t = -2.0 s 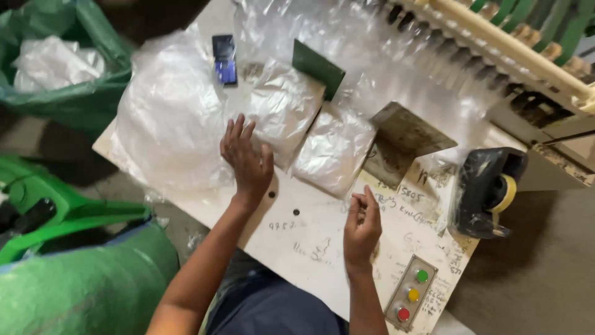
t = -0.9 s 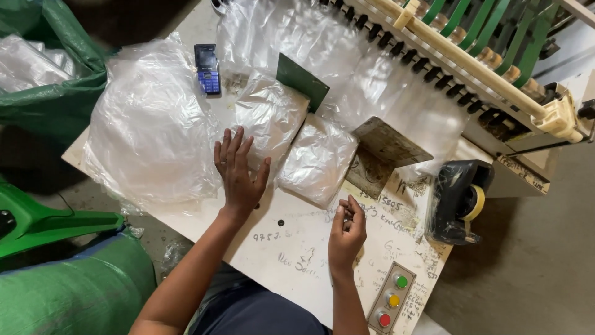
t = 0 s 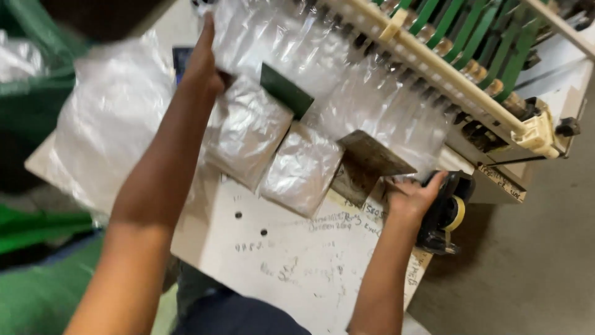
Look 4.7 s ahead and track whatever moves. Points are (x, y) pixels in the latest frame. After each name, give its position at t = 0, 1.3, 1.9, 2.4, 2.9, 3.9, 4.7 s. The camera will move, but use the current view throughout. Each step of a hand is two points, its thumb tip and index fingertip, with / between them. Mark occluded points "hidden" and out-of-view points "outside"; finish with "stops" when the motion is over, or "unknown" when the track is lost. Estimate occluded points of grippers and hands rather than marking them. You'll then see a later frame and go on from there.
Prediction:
stack of clear plastic bags: (390, 116) (475, 297) (264, 319) (279, 333) (271, 312) (315, 312) outside
stack of clear plastic bags: (274, 42) (277, 257) (260, 263) stops
clear plastic wrapper bag: hidden hidden hidden hidden hidden (106, 163) (230, 267)
left hand: (209, 15)/(226, 34) (288, 197)/(291, 190) outside (255, 326)/(245, 299) (275, 292)/(284, 282) (163, 218)/(161, 216) (272, 296)/(275, 294)
right hand: (448, 175)/(425, 168) (528, 280)/(547, 244) (314, 332)/(328, 296) outside/(287, 312) unknown

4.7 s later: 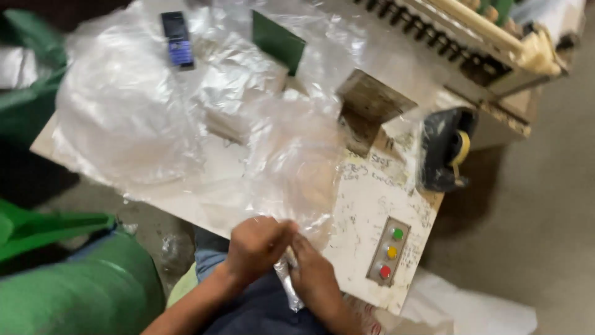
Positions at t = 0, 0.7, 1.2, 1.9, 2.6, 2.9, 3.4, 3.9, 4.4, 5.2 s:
stack of clear plastic bags: (290, 274) (301, 221) (292, 255) (308, 233) (320, 216) (299, 232) (380, 195) (298, 122) stops
stack of clear plastic bags: (293, 163) (293, 163) (300, 168) (294, 268) (271, 226) (271, 226) (298, 222) (306, 227) (305, 221) (325, 230)
clear plastic wrapper bag: (242, 200) (310, 227) (292, 255) (308, 233) (320, 216) (299, 232) (380, 195) (298, 122) stops
left hand: (286, 226)/(288, 225) (332, 269)/(333, 260) (303, 171)/(288, 176) (259, 284)/(264, 289) (277, 232)/(258, 194) (282, 222)/(275, 212) (275, 252)/(281, 236) (295, 232)/(296, 201) (299, 237)/(294, 199) (156, 164)/(152, 175)
right hand: (281, 261)/(286, 229) (372, 245)/(354, 231) (335, 171)/(351, 163) (322, 275)/(312, 248) (324, 251)/(326, 234) (306, 255)/(315, 266) (370, 227)/(390, 216) (298, 233)/(314, 214) (307, 225)/(330, 240) (325, 231)/(314, 219)

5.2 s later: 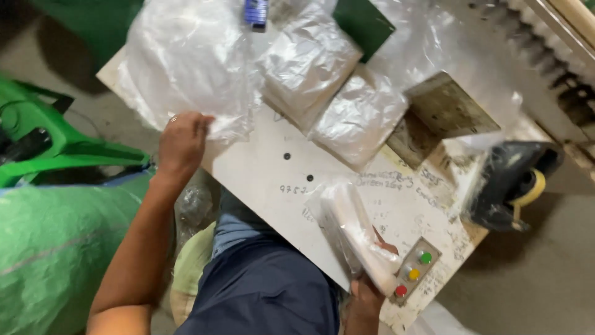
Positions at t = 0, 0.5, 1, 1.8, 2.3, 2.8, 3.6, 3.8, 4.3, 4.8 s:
stack of clear plastic bags: (358, 233) (295, 244) (331, 252) (324, 215) (335, 212) (312, 239) (319, 237) (329, 223) stops
clear plastic wrapper bag: (191, 74) (279, 192) (305, 181) (327, 218) (334, 212) (311, 239) (319, 237) (329, 223) stops
left hand: (214, 119)/(206, 129) (295, 222)/(298, 216) (326, 202)/(319, 197) (373, 292)/(371, 284) (342, 226)/(341, 200) (334, 215)/(332, 202) (340, 201)/(336, 190) (351, 104)/(356, 92) outside (351, 191)/(365, 179)
right hand: (357, 234)/(349, 218) (340, 235)/(338, 220) (337, 260)/(344, 247) (358, 243)/(354, 236) (386, 212)/(401, 196) (341, 227)/(379, 197) (347, 216)/(354, 207) (370, 181)/(378, 161) (389, 16)/(394, 16) (333, 214)/(346, 194)

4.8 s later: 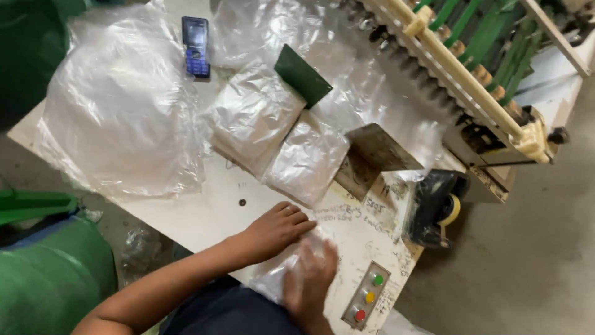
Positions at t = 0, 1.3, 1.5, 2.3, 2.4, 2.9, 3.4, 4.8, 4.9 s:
stack of clear plastic bags: (288, 265) (308, 257) (306, 254) (322, 306) (326, 288) (307, 260) (322, 204) (318, 167) (318, 167)
clear plastic wrapper bag: (288, 265) (306, 253) (303, 250) (319, 300) (323, 284) (305, 257) (320, 198) (312, 158) (312, 158)
left hand: (305, 237)/(317, 224) (318, 305)/(312, 309) (317, 303)/(312, 307) (330, 272)/(324, 264) (317, 262)/(315, 246) (291, 246)/(285, 224) (275, 205)/(267, 183) (248, 190)/(260, 198) (248, 190)/(261, 198)
right hand: (291, 265)/(301, 245) (454, 237)/(446, 248) (440, 256)/(436, 267) (337, 295)/(342, 279) (340, 291)/(350, 285) (321, 273)/(336, 250) (331, 220)/(338, 205) (328, 237)/(323, 230) (328, 237)/(322, 230)

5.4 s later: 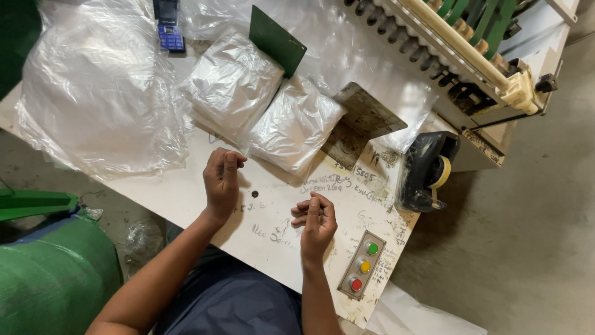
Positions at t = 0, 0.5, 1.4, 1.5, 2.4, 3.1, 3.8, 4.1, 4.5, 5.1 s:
stack of clear plastic bags: (386, 84) (386, 84) (438, 95) (475, 118) (287, 296) (270, 298) (273, 233) (317, 242) stops
stack of clear plastic bags: (260, 14) (260, 14) outside outside (242, 174) stops
left hand: (228, 151)/(244, 162) (163, 4)/(174, 21) outside outside (264, 234)/(250, 174) (255, 291)/(258, 267) (275, 228)/(282, 228) (214, 197)/(221, 200) (126, 141)/(112, 155) (156, 161)/(153, 162)
right hand: (316, 201)/(311, 195) (381, 182)/(382, 173) (432, 120)/(458, 123) (456, 137)/(467, 148) (352, 329)/(358, 302) (328, 302)/(281, 269) (297, 281)/(309, 238) (302, 258)/(326, 236) (321, 256)/(336, 232) (312, 251)/(330, 234)

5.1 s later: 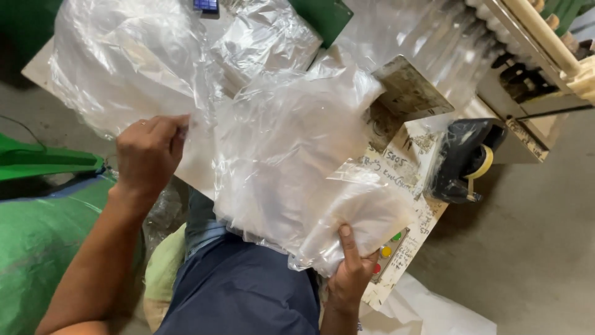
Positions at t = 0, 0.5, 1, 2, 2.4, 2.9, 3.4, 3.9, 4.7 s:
stack of clear plastic bags: (353, 219) (309, 221) (281, 250) (296, 242) (278, 306) (276, 280) (331, 208) (385, 205) (329, 97)
stack of clear plastic bags: (284, 154) (284, 154) (284, 154) (316, 151) (293, 236) (306, 240) (306, 240) (310, 235) (299, 193)
clear plastic wrapper bag: (158, 79) (255, 174) (262, 190) (296, 242) (278, 306) (276, 280) (331, 208) (385, 205) (329, 97)
left hand: (191, 121)/(188, 122) (266, 178)/(260, 200) (296, 235)/(304, 229) (320, 170)/(297, 151) (253, 274)/(269, 272) (251, 283)/(255, 239) (284, 216)/(267, 174) (297, 235)/(300, 201) (295, 201)/(302, 171)
right hand: (342, 228)/(361, 214) (310, 226)/(320, 209) (300, 234)/(298, 228) (333, 170)/(368, 163) (331, 303)/(312, 301) (290, 270)/(267, 255) (316, 235)/(322, 225) (366, 223)/(384, 215) (292, 196)/(293, 175)

